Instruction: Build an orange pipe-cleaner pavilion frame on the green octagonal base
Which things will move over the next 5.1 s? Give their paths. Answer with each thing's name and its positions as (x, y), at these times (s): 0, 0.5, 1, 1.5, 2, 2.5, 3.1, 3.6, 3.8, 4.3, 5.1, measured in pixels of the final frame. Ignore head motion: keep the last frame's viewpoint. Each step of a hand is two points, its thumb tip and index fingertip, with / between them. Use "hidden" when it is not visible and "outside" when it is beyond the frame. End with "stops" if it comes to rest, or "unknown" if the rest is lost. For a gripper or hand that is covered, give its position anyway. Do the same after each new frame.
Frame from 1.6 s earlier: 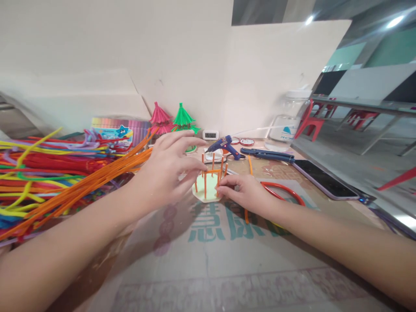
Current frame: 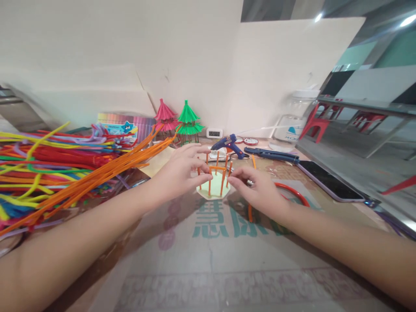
left hand: (212, 177)/(210, 177) (212, 177)/(211, 176) (212, 178)/(215, 169) (198, 189)/(204, 153) (205, 195)/(208, 168) (208, 192)/(209, 172) (211, 195)/(208, 168) (206, 174)/(213, 164) (206, 176)/(218, 175) (201, 174)/(217, 170) (205, 176)/(215, 164)
right hand: (228, 179)/(229, 183) (217, 163)/(210, 167) (219, 164)/(210, 167) (228, 191)/(233, 196) (225, 195)/(224, 194) (226, 191)/(225, 195) (228, 186)/(224, 189) (228, 186)/(226, 188) (230, 185)/(233, 190) (226, 199)/(223, 202) (226, 198)/(225, 204)

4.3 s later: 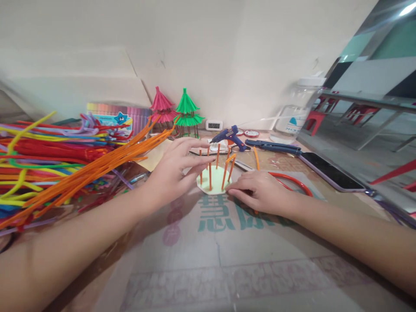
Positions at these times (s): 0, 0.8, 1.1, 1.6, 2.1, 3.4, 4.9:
left hand: (204, 166)/(221, 162) (209, 168)/(219, 155) (207, 167)/(215, 158) (208, 168)/(213, 155) (212, 186)/(205, 150) (200, 171)/(206, 162) (213, 182)/(202, 145)
right hand: (230, 191)/(226, 195) (229, 191)/(228, 197) (230, 191)/(229, 197) (230, 190)/(231, 197) (234, 177)/(228, 178) (232, 180)/(231, 187) (236, 180)/(230, 156)

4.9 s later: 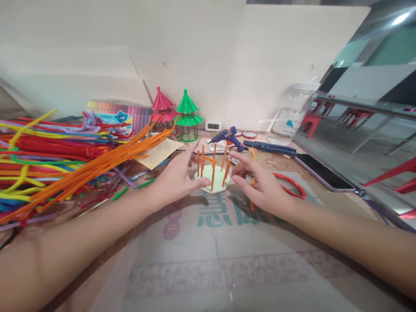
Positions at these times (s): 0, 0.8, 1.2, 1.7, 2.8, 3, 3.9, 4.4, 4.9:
long orange pipe cleaner: (254, 180) (254, 180) (254, 180) (254, 180) (241, 173) (347, 116) (254, 156) stops
left hand: (212, 180)/(202, 144) (209, 169)/(215, 160) (212, 170)/(216, 158) (214, 169)/(215, 160) (238, 145)/(233, 165) (247, 120)/(242, 143) (211, 166)/(212, 157) (214, 165)/(210, 161) (215, 165)/(211, 160)
right hand: (234, 178)/(228, 155) (234, 179)/(223, 159) (233, 180)/(221, 159) (234, 181)/(222, 160) (249, 168)/(247, 175) (257, 130)/(246, 141) (236, 153)/(227, 157) (234, 156)/(225, 159) (232, 155)/(224, 158)

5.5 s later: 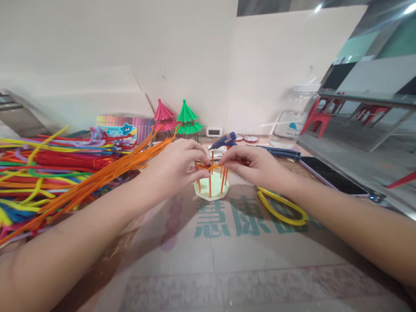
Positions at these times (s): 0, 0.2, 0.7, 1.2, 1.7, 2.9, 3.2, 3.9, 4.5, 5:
left hand: (212, 173)/(209, 167) (211, 168)/(209, 167) (213, 165)/(208, 170) (212, 167)/(208, 170) (213, 166)/(208, 169) (221, 169)/(220, 167) (211, 163)/(210, 164) (224, 177)/(226, 168) stops

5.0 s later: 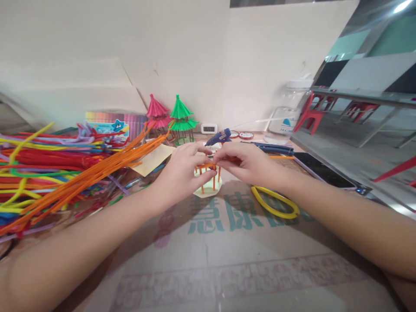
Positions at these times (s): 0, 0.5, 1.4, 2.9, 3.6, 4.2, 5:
left hand: (216, 171)/(218, 167) (204, 162)/(203, 162) (205, 162)/(203, 163) (215, 169)/(218, 165) (202, 162)/(202, 164) (201, 162)/(201, 165) (211, 154)/(226, 151)
right hand: (220, 164)/(216, 167) (222, 164)/(216, 167) (220, 163)/(217, 167) (219, 164)/(214, 166) (219, 163)/(215, 168) (220, 164)/(214, 167) (222, 150)/(220, 155)

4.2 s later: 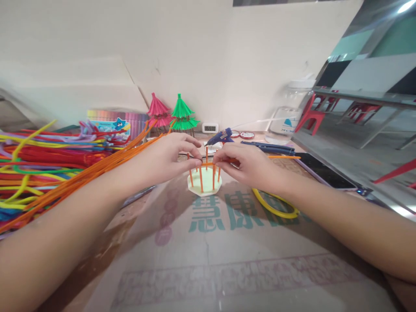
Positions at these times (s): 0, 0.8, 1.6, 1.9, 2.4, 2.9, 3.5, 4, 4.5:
long orange pipe cleaner: (239, 160) (242, 155) (301, 147) (243, 58) (212, 111) (222, 115) (220, 116) (233, 143) (233, 143)
scissors with red and yellow handles: (261, 193) (261, 193) (261, 193) (261, 193) (264, 168) (250, 163) (235, 160) (257, 141) (255, 180)
short orange pipe-cleaner piece: hidden hidden hidden hidden hidden hidden (188, 126) (177, 119) (182, 136)
left hand: (203, 161)/(202, 164) (213, 153)/(228, 150) (204, 139)/(202, 148) (162, 100)/(164, 114) (173, 110)/(174, 119) (182, 117)/(181, 127) (194, 131)/(192, 138) (179, 121)/(177, 130) (177, 137)/(185, 142)
right hand: (221, 163)/(215, 166) (223, 150)/(221, 154) (234, 149)/(219, 144) (261, 174)/(253, 163) (261, 173)/(255, 171) (254, 180)/(229, 173) (223, 174)/(219, 168) (240, 147)/(245, 147) (253, 178)/(253, 173)

